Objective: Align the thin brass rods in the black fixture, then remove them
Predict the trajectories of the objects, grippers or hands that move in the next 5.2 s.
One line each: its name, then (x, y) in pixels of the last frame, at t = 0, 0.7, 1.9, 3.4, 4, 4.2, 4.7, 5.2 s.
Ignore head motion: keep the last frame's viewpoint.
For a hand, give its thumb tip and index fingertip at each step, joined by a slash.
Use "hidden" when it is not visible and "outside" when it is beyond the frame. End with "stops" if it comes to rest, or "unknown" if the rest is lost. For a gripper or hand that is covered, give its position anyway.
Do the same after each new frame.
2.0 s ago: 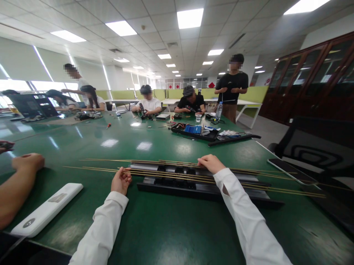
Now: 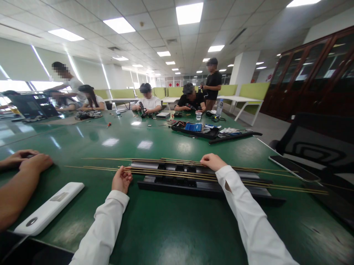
thin brass rod: (241, 168) (242, 168) (245, 169) (247, 167) (247, 167) (247, 168) (249, 168) (252, 169)
right hand: (201, 161)/(202, 165) (203, 162)/(204, 166) (208, 163)/(210, 167) (203, 159)/(205, 164) (199, 161)/(199, 164) (200, 162)/(200, 164) (204, 162)/(204, 164) (209, 162)/(209, 164)

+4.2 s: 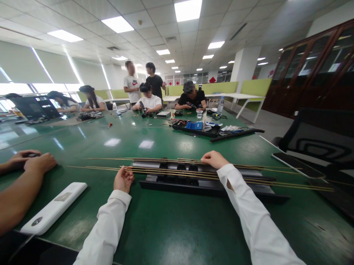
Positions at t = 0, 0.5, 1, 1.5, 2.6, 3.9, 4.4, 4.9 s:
thin brass rod: (250, 166) (252, 166) (256, 167) (262, 164) (273, 152) (242, 196) (229, 215) (227, 224)
left hand: (125, 167)/(130, 168) (125, 167)/(130, 168) (125, 167)/(130, 168) (125, 167)/(130, 168) (125, 167)/(131, 168) (102, 177)/(109, 174) (78, 196)/(71, 194) unknown
right hand: (201, 160)/(201, 163) (206, 161)/(206, 162) (211, 161)/(211, 163) (217, 160)/(217, 162) (223, 148)/(221, 150) (149, 197)/(146, 201) (132, 196)/(130, 200) (131, 204)/(130, 204)

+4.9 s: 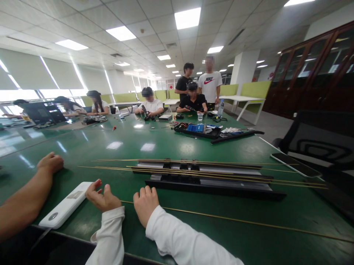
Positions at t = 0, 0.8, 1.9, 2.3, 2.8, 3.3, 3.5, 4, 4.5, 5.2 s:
thin brass rod: (184, 162) (184, 162) (183, 161) (186, 161) (187, 161) (191, 161) (192, 161) (195, 161) (201, 161) (206, 161)
right hand: (140, 198)/(138, 198) (215, 152)/(213, 152) (208, 161)/(206, 163) (211, 161)/(210, 163) (208, 161)/(207, 161) (202, 161)/(200, 163) (204, 161)/(202, 163) (208, 161)/(207, 164) (211, 162)/(210, 164) (203, 160)/(201, 162)

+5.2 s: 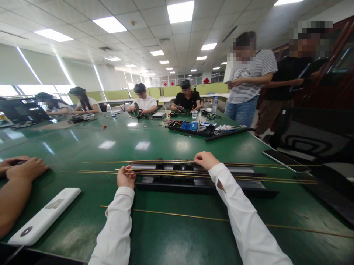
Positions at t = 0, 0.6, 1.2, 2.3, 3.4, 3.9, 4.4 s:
thin brass rod: (199, 162) (202, 163) (204, 163) (210, 163) (215, 163) (217, 163) (221, 163)

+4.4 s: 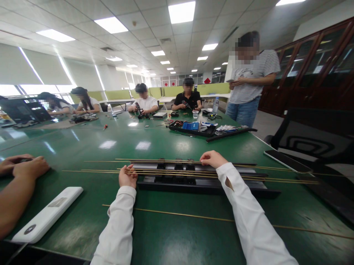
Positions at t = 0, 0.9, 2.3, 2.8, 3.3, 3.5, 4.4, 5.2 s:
thin brass rod: (223, 163) (228, 165) (234, 166) (238, 165) (239, 167) (240, 167) (245, 167) (247, 166)
right hand: (201, 161)/(201, 162) (200, 160)/(200, 163) (207, 162)/(206, 163) (197, 161)/(196, 163) (201, 162)/(200, 165) (202, 162)/(202, 165) (209, 162)/(210, 165) (200, 161)/(200, 164)

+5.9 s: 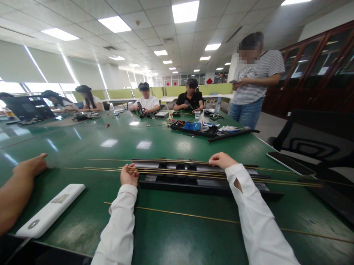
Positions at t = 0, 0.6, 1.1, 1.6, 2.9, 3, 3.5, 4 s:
thin brass rod: (252, 168) (253, 168) (256, 168) (257, 168) (259, 168) (260, 168) (263, 169) (266, 169)
right hand: (209, 162)/(209, 164) (208, 160)/(209, 163) (200, 161)/(200, 164) (206, 162)/(206, 164) (213, 162)/(214, 164) (214, 162)/(215, 164) (219, 163)/(220, 165) (226, 164)/(227, 165)

